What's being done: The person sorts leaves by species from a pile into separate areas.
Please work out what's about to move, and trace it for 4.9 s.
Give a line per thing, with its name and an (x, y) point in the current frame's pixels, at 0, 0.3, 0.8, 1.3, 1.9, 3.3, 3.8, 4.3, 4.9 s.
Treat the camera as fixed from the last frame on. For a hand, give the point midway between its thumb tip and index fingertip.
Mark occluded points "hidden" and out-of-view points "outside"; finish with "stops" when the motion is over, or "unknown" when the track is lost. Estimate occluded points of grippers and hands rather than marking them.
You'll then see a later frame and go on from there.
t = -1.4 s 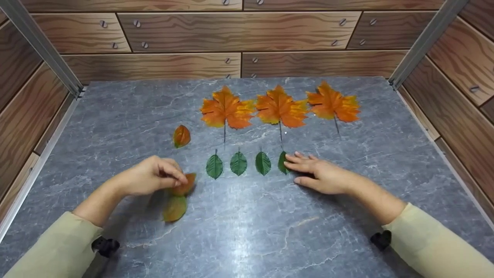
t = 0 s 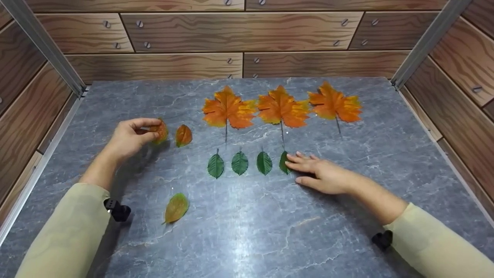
small orange-green oval leaf: (177, 208) (177, 208) (177, 208) (177, 208) (177, 208) (177, 204) (179, 204) (181, 199) (178, 184)
left hand: (171, 133) (171, 134) (174, 138) (172, 137) (165, 136) (183, 206) (188, 208) (191, 201) (191, 181)

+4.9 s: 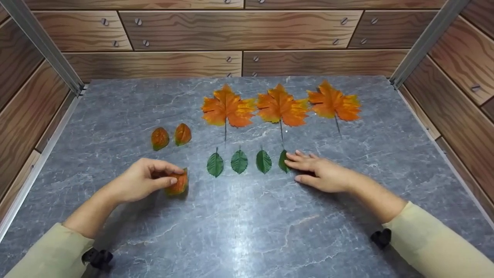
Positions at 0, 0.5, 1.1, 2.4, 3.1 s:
small orange-green oval leaf: (178, 183) (159, 157) (133, 139) (134, 142) hidden
left hand: (190, 180) (172, 157) (146, 137) (147, 139) unknown

